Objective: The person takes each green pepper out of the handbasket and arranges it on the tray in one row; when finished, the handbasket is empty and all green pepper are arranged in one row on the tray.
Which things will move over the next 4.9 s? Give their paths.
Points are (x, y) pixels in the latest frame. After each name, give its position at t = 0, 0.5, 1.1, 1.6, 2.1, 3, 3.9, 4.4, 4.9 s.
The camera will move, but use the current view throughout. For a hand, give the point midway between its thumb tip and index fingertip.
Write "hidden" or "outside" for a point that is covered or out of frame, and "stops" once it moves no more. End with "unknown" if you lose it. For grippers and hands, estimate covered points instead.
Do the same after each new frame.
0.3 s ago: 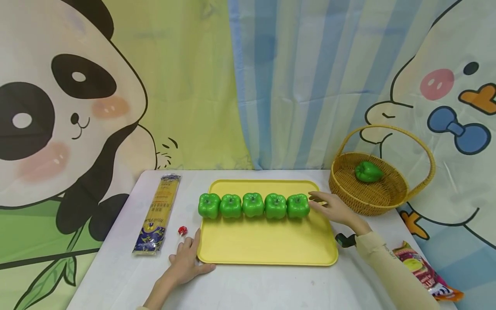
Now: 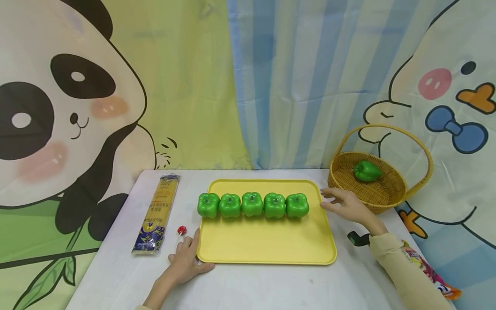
right hand: (320, 199) (341, 185) (352, 168) (357, 162) (358, 161) (361, 170) (363, 171) (365, 167) (363, 165)

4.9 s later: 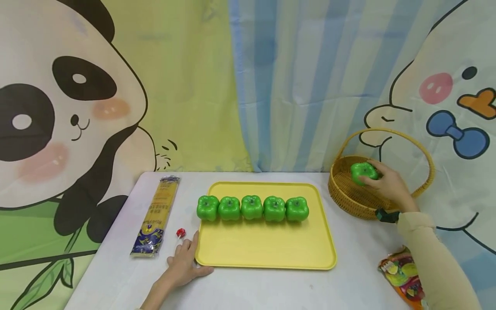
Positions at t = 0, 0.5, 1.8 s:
green bell pepper: (364, 174) (348, 186) (320, 211)
right hand: (364, 169) (349, 182) (318, 206)

